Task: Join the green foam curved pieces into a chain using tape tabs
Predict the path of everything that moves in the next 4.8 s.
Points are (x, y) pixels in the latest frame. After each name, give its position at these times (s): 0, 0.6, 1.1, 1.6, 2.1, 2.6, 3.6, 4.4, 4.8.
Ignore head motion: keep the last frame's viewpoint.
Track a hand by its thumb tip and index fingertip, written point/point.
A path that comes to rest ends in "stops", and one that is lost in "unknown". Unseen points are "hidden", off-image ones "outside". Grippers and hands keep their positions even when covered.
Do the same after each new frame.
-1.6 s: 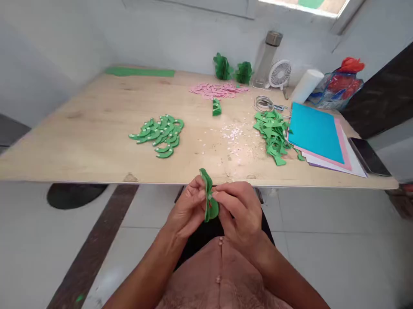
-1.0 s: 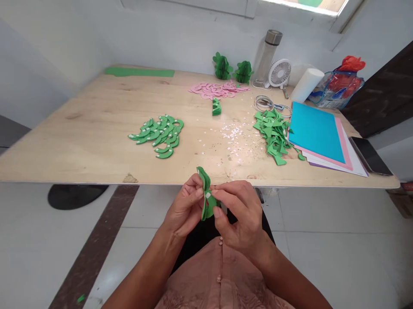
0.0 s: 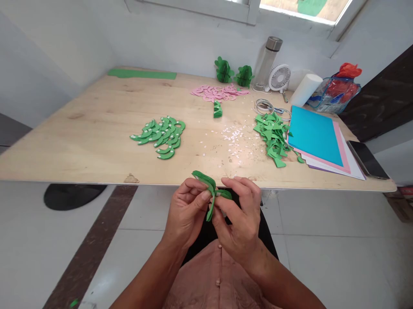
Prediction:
left hand: (213, 194)/(203, 193) (207, 192)/(199, 191) (205, 194)/(198, 194) (205, 197)/(197, 198) (204, 197)/(195, 198) (202, 198)/(194, 197) (199, 200)/(193, 199) (202, 201)/(198, 200) (202, 201)/(197, 199)
right hand: (221, 205)/(213, 204) (221, 206)/(211, 200) (223, 197)/(218, 193) (222, 197)/(216, 195) stops

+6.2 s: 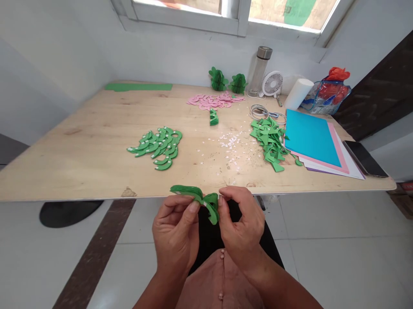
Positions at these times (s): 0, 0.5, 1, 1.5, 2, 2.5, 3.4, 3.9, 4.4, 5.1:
left hand: (198, 203)/(188, 203) (198, 204)/(189, 203) (197, 205)/(188, 203) (198, 203)/(189, 202) (199, 203)/(191, 201) (198, 204)/(190, 203) (200, 200)/(192, 197) (201, 200)/(193, 197) (201, 199)/(195, 195) (209, 195)/(195, 190)
right hand: (226, 199)/(219, 196) (229, 205)/(215, 203) (224, 207)/(212, 205) (222, 211)/(210, 209) (216, 209)/(210, 207) (218, 206)/(216, 207) (216, 201)/(219, 200) (216, 201)/(220, 199) stops

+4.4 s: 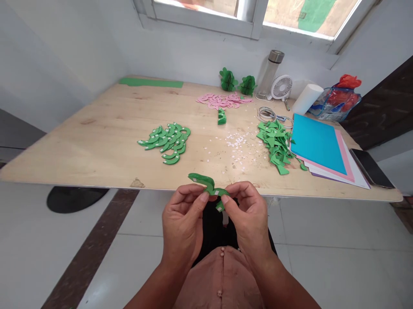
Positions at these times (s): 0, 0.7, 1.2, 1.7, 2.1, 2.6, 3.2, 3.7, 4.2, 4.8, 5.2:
left hand: (209, 194)/(203, 190) (217, 191)/(203, 185) (219, 192)/(206, 185) (211, 189)/(207, 188) (215, 192)/(205, 184) (209, 194)/(202, 183) (216, 207)/(222, 193) (214, 208)/(223, 196) (214, 209)/(223, 199) (211, 199)/(219, 198) (211, 201)/(218, 198)
right hand: (223, 196)/(227, 193) (223, 196)/(227, 194) (222, 195)/(226, 194) (222, 196)/(226, 193) (222, 196)/(224, 191) (223, 195)/(224, 195) (223, 196)/(226, 189) (230, 194)/(228, 188) (229, 197)/(229, 188) (225, 203)/(226, 186) (223, 206)/(226, 187)

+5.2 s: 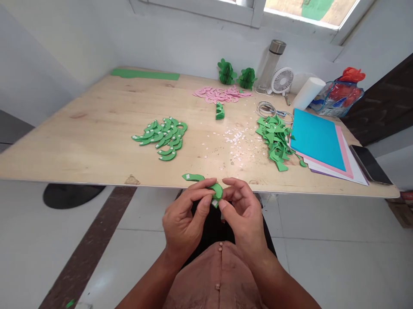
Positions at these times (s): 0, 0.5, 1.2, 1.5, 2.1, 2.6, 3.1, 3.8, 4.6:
green foam curved chain piece: (216, 189) (217, 189) (218, 181) stops
left hand: (208, 199)/(215, 196) (211, 206)/(218, 197) (214, 205)/(220, 200) (217, 199)/(220, 194) stops
right hand: (220, 204)/(224, 184) (223, 201)/(226, 185) (226, 198)/(232, 181) (227, 199)/(232, 180) (225, 199)/(229, 180) stops

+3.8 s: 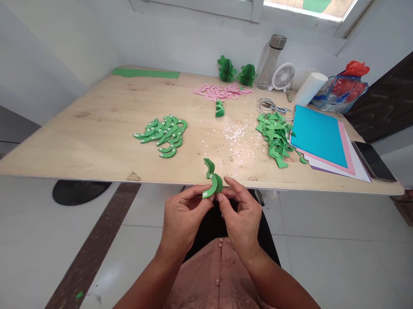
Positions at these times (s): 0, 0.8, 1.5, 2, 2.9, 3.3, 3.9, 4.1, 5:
green foam curved chain piece: (214, 179) (216, 177) (216, 175) (216, 175) (224, 165) (218, 169) (215, 183) (213, 185) (207, 189)
left hand: (217, 194)/(215, 190) (217, 192)/(216, 186) (219, 191)/(217, 184) (215, 193)/(215, 191) (207, 175)/(210, 172) (204, 178)/(212, 168) (214, 183)/(215, 181) (212, 183)/(211, 182) (215, 180)/(210, 180)
right hand: (220, 197)/(224, 179) (222, 194)/(226, 177) (223, 191)/(227, 176) (224, 191)/(228, 177) (234, 179)/(239, 168) (229, 183)/(233, 162) (225, 189)/(222, 163) (225, 185)/(222, 163) (229, 182)/(224, 166)

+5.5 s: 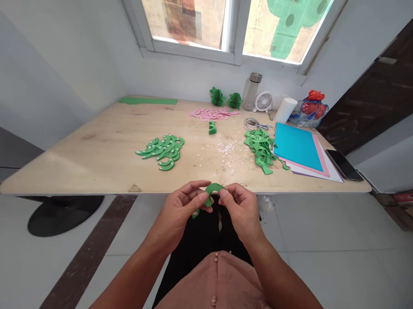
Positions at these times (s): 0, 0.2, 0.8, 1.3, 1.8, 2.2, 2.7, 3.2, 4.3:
green foam curved chain piece: (209, 192) (211, 197) (216, 205) (210, 215) (208, 223) (202, 228) (208, 224) (206, 224) (208, 207)
left hand: (210, 194)/(211, 185) (211, 207)/(210, 198) (217, 219)/(211, 201) (218, 218)/(216, 218) (207, 217)/(209, 217) (202, 221)/(202, 221) (204, 226)/(206, 211) (205, 216)/(205, 210) (208, 200)/(211, 195)
right hand: (221, 191)/(219, 199) (225, 196)/(222, 203) (230, 202)/(225, 203) (226, 215)/(220, 220) (218, 221)/(212, 227) (210, 225)/(205, 229) (214, 219)/(211, 227) (210, 219)/(205, 226) (212, 210)/(207, 210)

